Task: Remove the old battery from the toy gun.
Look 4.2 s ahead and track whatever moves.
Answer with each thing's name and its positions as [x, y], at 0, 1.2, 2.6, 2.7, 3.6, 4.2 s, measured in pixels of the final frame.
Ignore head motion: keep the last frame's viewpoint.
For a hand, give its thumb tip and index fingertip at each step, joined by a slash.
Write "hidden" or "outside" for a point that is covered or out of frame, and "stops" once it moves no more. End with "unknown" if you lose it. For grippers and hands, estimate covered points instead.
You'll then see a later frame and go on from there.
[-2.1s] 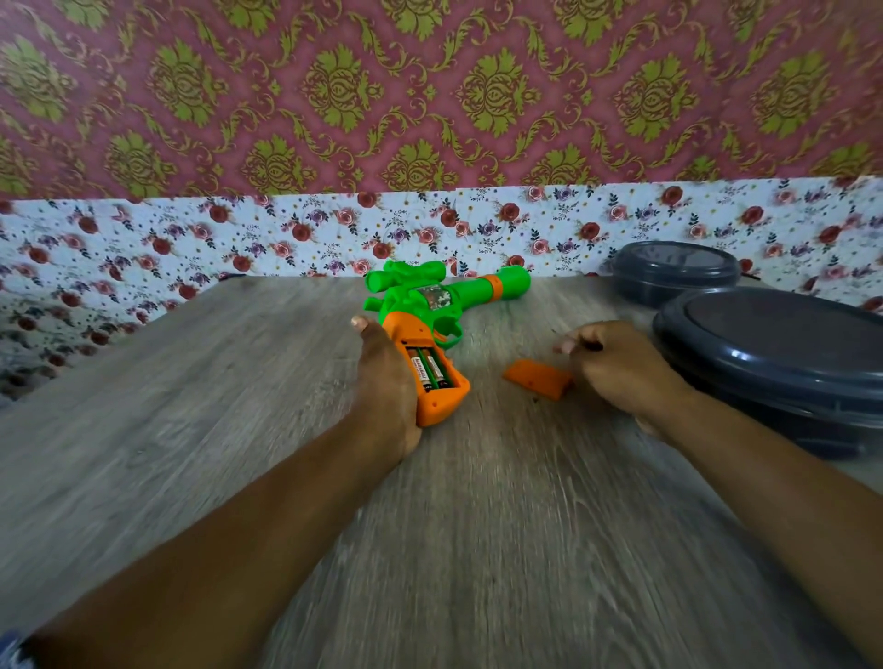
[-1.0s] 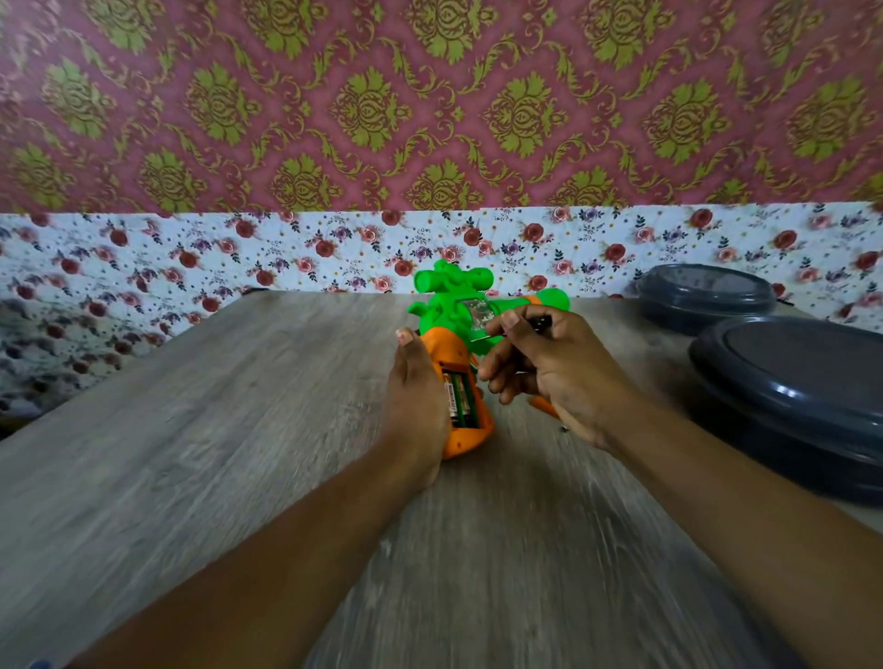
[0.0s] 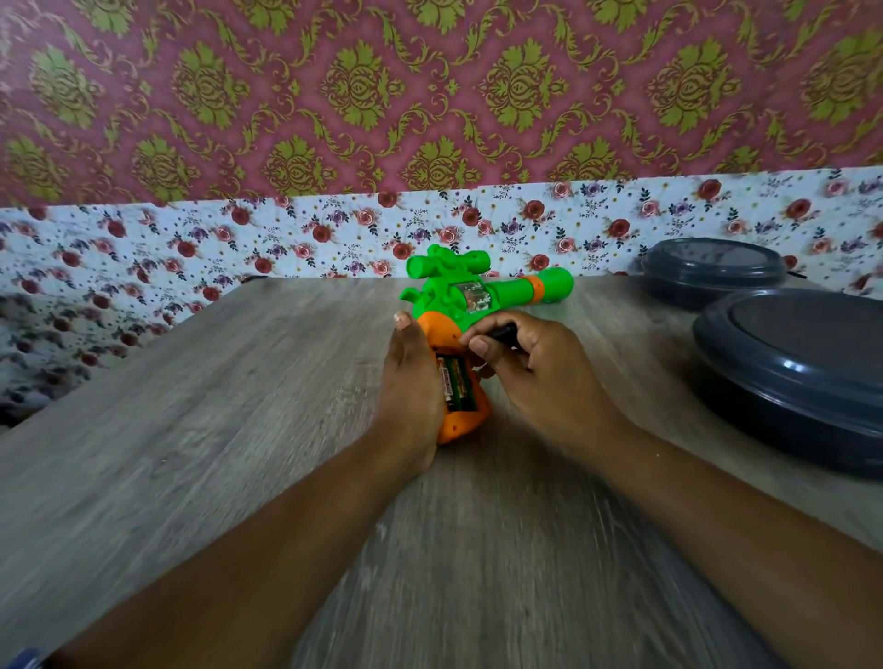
small black screwdriver: [494, 335] [494, 344] [486, 355] [489, 352] [485, 352] [509, 306]
left hand: [400, 306]/[452, 323] [409, 314]/[431, 317] [421, 312]/[443, 313] [418, 312]/[442, 313] [416, 312]/[430, 305] [436, 305]/[452, 307]
right hand: [470, 336]/[460, 341] [476, 345]/[461, 338] [459, 357]/[456, 350] [460, 353]/[452, 344] [463, 352]/[452, 341] [479, 306]/[476, 313]

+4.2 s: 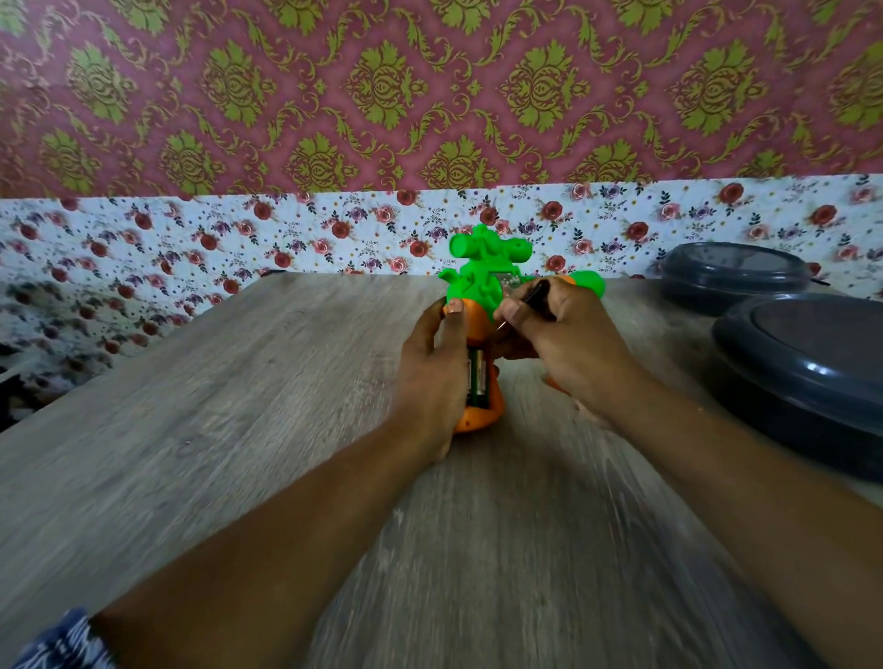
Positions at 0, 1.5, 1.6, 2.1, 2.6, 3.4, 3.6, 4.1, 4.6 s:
small black screwdriver: [528, 302] [513, 350] [510, 352] [529, 346] [630, 339] [579, 326] [533, 330] [530, 334] [521, 329]
AA battery: [480, 377] [480, 377] [480, 377] [490, 378] [606, 396] [632, 399] stops
left hand: [455, 300]/[470, 303] [450, 304]/[475, 305] [449, 304]/[473, 302] [449, 303]/[457, 302] [449, 308]/[457, 304] [447, 307]/[464, 308] [455, 297]/[467, 313] [451, 304]/[482, 320] [460, 300]/[493, 309]
right hand: [498, 301]/[495, 309] [496, 348]/[477, 329] [494, 353]/[477, 334] [486, 352]/[505, 350] [584, 364]/[613, 360] [552, 283]/[542, 327] [510, 322]/[492, 341] [508, 328]/[485, 331] [490, 328]/[479, 333]

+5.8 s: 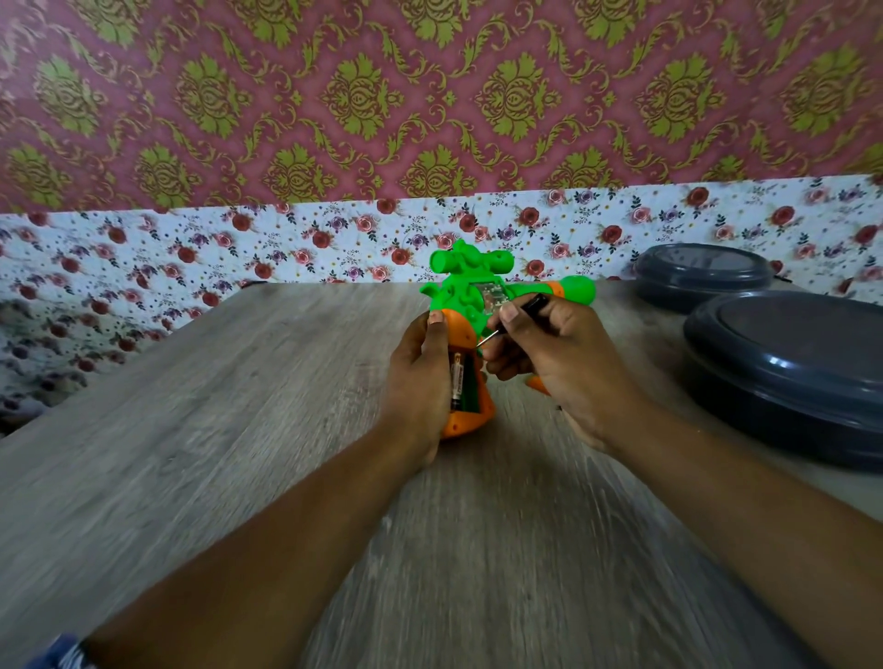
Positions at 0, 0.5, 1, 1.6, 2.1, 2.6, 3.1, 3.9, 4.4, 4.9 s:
small black screwdriver: [516, 316] [489, 357] [497, 360] [490, 366] [492, 363] [487, 367] [491, 359] [632, 353] [499, 354] [488, 348]
AA battery: [458, 379] [458, 379] [458, 379] [458, 379] [458, 379] [459, 383] [462, 378] [623, 404] stops
left hand: [436, 312]/[452, 316] [430, 308]/[464, 318] [432, 308]/[466, 319] [432, 315]/[457, 313] [433, 313]/[453, 312] [433, 319]/[463, 326] [427, 311]/[449, 314] [427, 315]/[439, 318] [423, 313]/[456, 322] [428, 307]/[443, 301]
right hand: [503, 305]/[488, 328] [474, 357]/[451, 343] [476, 370]/[460, 351] [462, 372]/[458, 356] [470, 371]/[461, 352] [466, 377]/[451, 353] [458, 363]/[471, 360] [612, 376]/[641, 386] [471, 356]/[455, 352] [461, 345]/[450, 347]

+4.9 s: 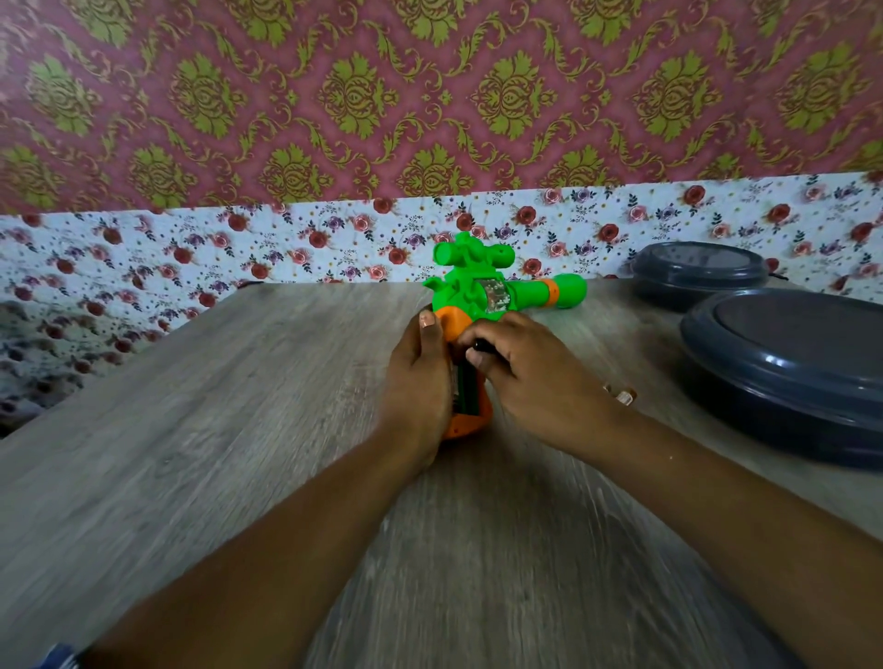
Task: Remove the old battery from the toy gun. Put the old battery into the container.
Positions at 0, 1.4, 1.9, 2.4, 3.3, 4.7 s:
green and orange toy gun: [477, 303] [478, 304] [468, 305] [461, 323] [460, 336] [457, 335]
small black screwdriver: [484, 348] [491, 366] [503, 357] [634, 352] [569, 387] hidden
AA battery: [455, 385] [455, 385] [463, 386] [641, 407] hidden [635, 407]
small clear plastic container: [697, 288] [697, 288] [697, 288] [697, 288] [697, 288] [709, 267]
small round grey lid: [700, 261] [700, 261] [700, 261] [700, 261] [700, 261] [718, 236]
left hand: [424, 307]/[440, 300] [428, 311]/[463, 314] [447, 301]/[441, 312] [466, 351]/[451, 347] [457, 350]/[427, 385] [657, 281]/[654, 253]
right hand: [457, 345]/[447, 347] [476, 368]/[452, 345] [459, 367]/[461, 359] [619, 374]/[655, 387] [554, 390]/[559, 388] [688, 324]/[685, 282]

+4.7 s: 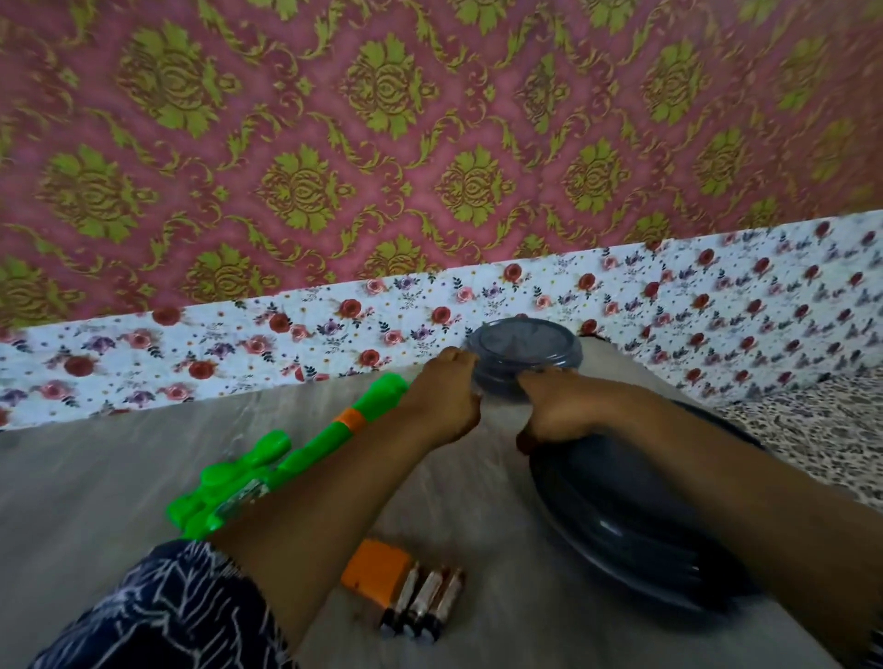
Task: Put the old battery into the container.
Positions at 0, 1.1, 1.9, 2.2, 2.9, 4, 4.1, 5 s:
AA battery: [421, 603] [421, 603] [421, 603] [421, 603] [421, 603] [421, 603] [421, 603] [395, 606]
small clear plastic container: [521, 372] [470, 453] [460, 464] [458, 468] [460, 472] [453, 475] [452, 475] [464, 467]
small round grey lid: [523, 342] [467, 404] [463, 423] [462, 427] [466, 430] [456, 389] [457, 388] [469, 385]
left hand: [478, 390]/[474, 353] [466, 468]/[465, 428] [422, 502]/[353, 412] [425, 506]/[371, 413] [425, 493]/[372, 407] [431, 492]/[418, 438] [429, 495]/[413, 437] [400, 643]/[421, 595]
right hand: [507, 444]/[506, 384] [497, 465]/[495, 443] [398, 468]/[441, 420] [428, 459]/[429, 449] [441, 474]/[453, 443] [453, 405]/[446, 380] [447, 404]/[448, 375] [396, 631]/[422, 552]

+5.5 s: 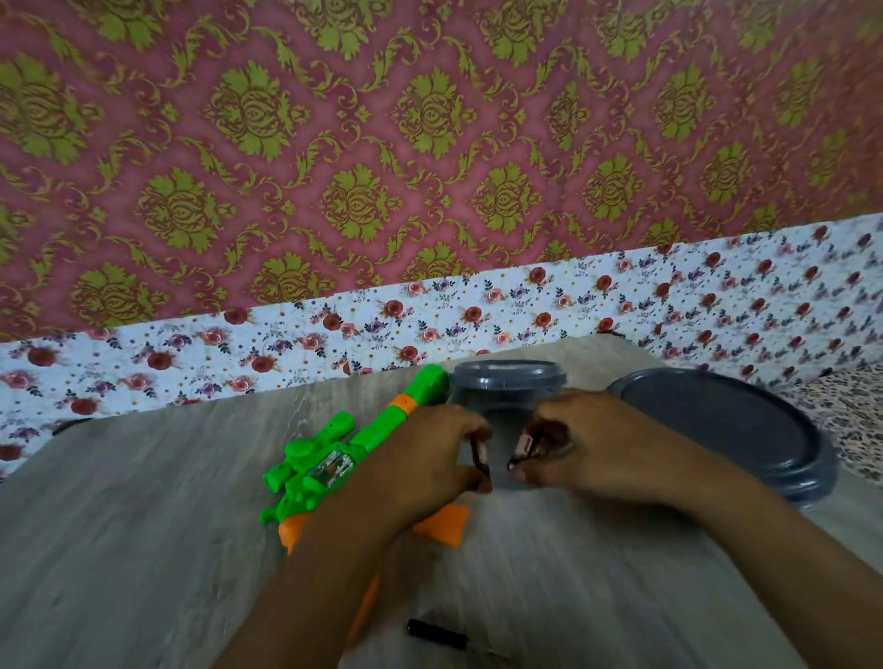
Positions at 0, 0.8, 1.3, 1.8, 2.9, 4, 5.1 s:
AA battery: [480, 457] [490, 430] [497, 412] [497, 412] hidden hidden hidden
small clear plastic container: [506, 430] [506, 430] [506, 430] [506, 430] [520, 453] [517, 451] [543, 404]
small round grey lid: [508, 374] [508, 374] [515, 371] [516, 365] [514, 410] [511, 412] [537, 369]
left hand: [491, 476]/[493, 428] [491, 431]/[499, 426] [485, 398]/[494, 354] [478, 383]/[491, 367] [510, 463]/[500, 394] [505, 433]/[495, 402] [525, 393]/[510, 379]
right hand: [504, 472]/[529, 451] [503, 440]/[499, 423] [554, 385]/[543, 359] [556, 377]/[530, 356] [541, 457]/[523, 393] [526, 437]/[524, 410] [570, 405]/[565, 387]

